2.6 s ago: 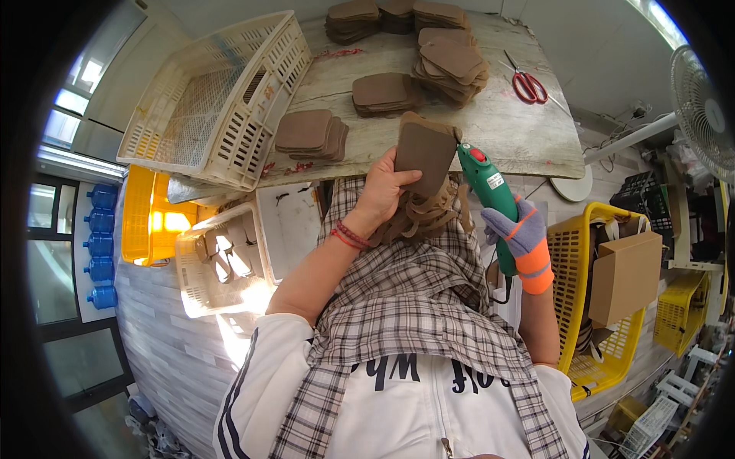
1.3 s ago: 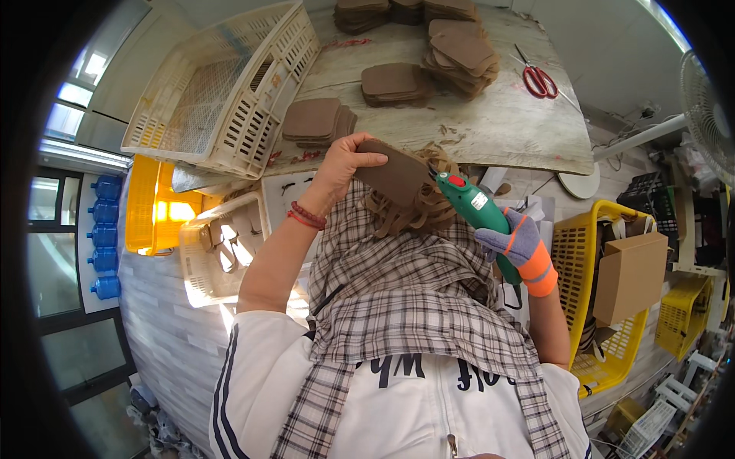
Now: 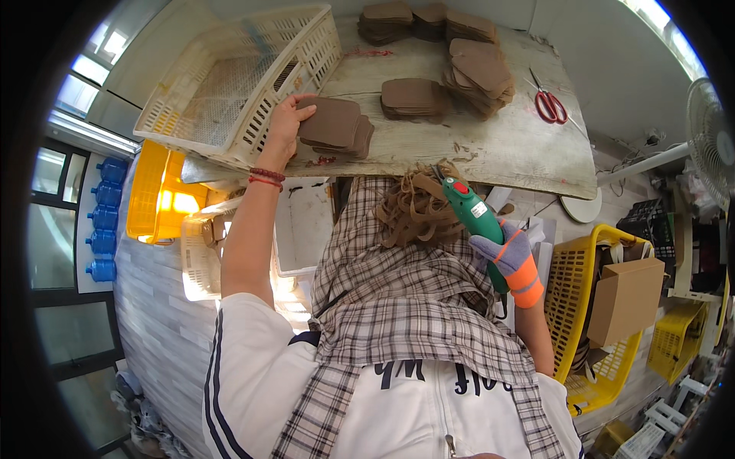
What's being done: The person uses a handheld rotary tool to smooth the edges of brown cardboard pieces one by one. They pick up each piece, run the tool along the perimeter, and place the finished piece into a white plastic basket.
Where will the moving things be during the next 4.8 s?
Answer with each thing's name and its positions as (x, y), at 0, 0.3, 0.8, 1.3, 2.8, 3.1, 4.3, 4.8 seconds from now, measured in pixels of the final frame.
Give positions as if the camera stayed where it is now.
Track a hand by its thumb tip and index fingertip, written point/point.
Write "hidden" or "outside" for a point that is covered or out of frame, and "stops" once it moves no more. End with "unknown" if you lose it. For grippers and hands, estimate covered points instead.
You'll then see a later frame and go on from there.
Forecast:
green electric cutter: (477, 218) (484, 219) (492, 227) (492, 212) (505, 214) (495, 216) (476, 229) (465, 229)
brown rounded cardboard piece: (410, 93) (410, 93) (426, 117) (415, 108) (437, 163) (434, 185) (400, 193) (405, 210)
small stack of brown cardboard pieces: (412, 99) (412, 99) (433, 123) (427, 121) stops
left hand: (317, 108)/(316, 96) (370, 80)/(378, 62) (411, 127)/(399, 109) (419, 120)/(408, 108) (423, 178)/(432, 148) (420, 197)/(435, 171) (398, 179)/(400, 169) (408, 200)/(410, 192)
right hand: (471, 239)/(478, 227) (478, 239)/(485, 229) (485, 246)/(493, 244) (484, 231)/(491, 226) (499, 239)/(507, 225) (487, 242)/(495, 226) (474, 255)/(483, 239) (460, 258)/(474, 236)

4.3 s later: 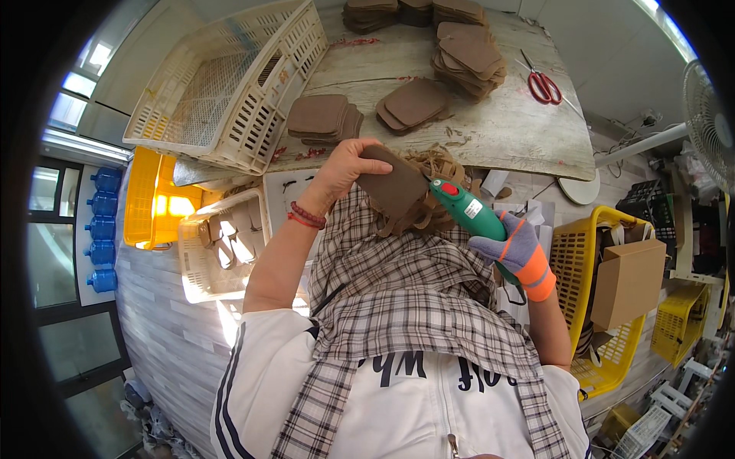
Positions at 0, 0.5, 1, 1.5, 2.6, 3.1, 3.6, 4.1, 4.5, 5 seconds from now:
green electric cutter: (472, 215) (461, 216) (461, 206) (483, 206) (484, 188) (494, 183) (507, 179) (498, 207) (491, 200) (476, 213)
brown rounded cardboard piece: (392, 181) (397, 198) (371, 180) (316, 112) stops
brown rounded cardboard piece: (413, 102) (413, 102) (413, 102) (413, 102) (415, 105) (435, 115) (445, 140) (429, 162) (421, 180) (393, 172)
left hand: (389, 168)/(390, 157) (401, 189)/(402, 180) (372, 166)/(380, 134) (395, 95)/(388, 80) (417, 117)/(405, 101) (439, 132)/(430, 113) (441, 159)/(441, 133) (412, 175)/(425, 150) (410, 185)/(423, 164) (385, 154)/(387, 144)
right hand: (471, 242)/(481, 225) (457, 245)/(471, 222) (455, 230)/(462, 215) (476, 228)/(486, 218) (475, 207)/(483, 200) (483, 201)/(489, 195) (498, 199)/(504, 193) (492, 232)/(501, 215) (485, 226)/(491, 213) (476, 237)/(480, 224)

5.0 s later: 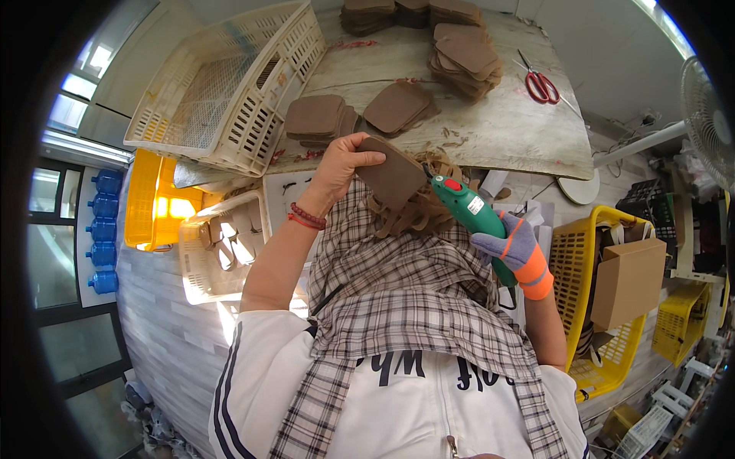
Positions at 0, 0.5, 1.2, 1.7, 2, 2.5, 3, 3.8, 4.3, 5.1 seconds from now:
green electric cutter: (473, 213) (461, 215) (470, 207) (483, 212) (485, 210) (482, 192) (490, 185) (510, 190) (496, 200) (471, 214)
brown rounded cardboard piece: (389, 173) (396, 193) (312, 112) stops
brown rounded cardboard piece: (395, 106) (395, 106) (395, 106) (404, 100) (412, 100) (412, 98) (430, 103) (441, 143) (430, 171) (395, 178)
left hand: (382, 156)/(384, 145) (396, 176)/(396, 169) (298, 100)/(297, 89) (386, 115)/(378, 93) (396, 113)/(387, 89) (409, 111)/(402, 100) (430, 117)/(422, 106) (432, 152)/(431, 133) (421, 175)/(426, 155) (390, 161)/(390, 151)
right hand: (473, 237)/(477, 224) (459, 244)/(471, 224) (465, 231)/(473, 216) (477, 234)/(486, 223) (478, 230)/(486, 224) (472, 212)/(482, 206) (477, 205)/(486, 197) (503, 213)/(508, 205) (488, 227)/(496, 213) (472, 240)/(478, 225)

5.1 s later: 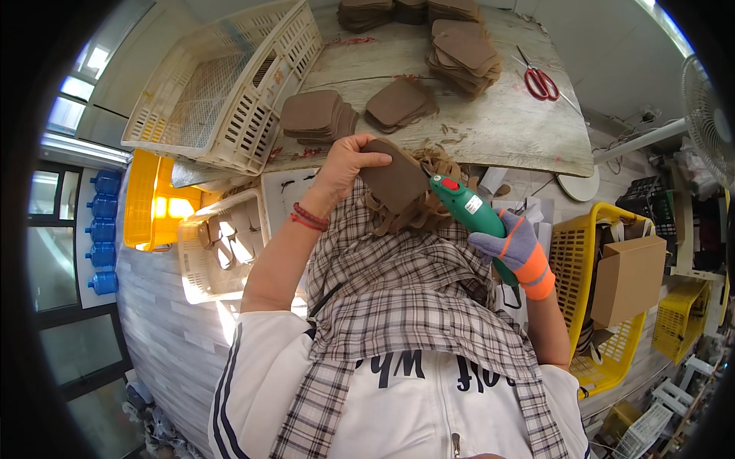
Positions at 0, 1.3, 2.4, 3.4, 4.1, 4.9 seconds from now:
green electric cutter: (471, 211) (486, 198) (497, 186) (520, 194) (512, 199) (484, 182)
brown rounded cardboard piece: (393, 176) (415, 126) (435, 113) (304, 111) stops
brown rounded cardboard piece: (396, 101) (396, 101) (396, 101) (396, 101) (412, 100) (403, 93)
left hand: (388, 158)/(388, 148) (409, 133)/(407, 125) (433, 117)/(425, 106) (297, 99)/(302, 93) (396, 116)/(388, 99) (405, 106)/(402, 96)
right hand: (471, 238)/(478, 223) (475, 219)/(486, 211) (484, 206)/(492, 198) (511, 209)/(514, 209) (501, 213)/(506, 211) (474, 202)/(483, 193)

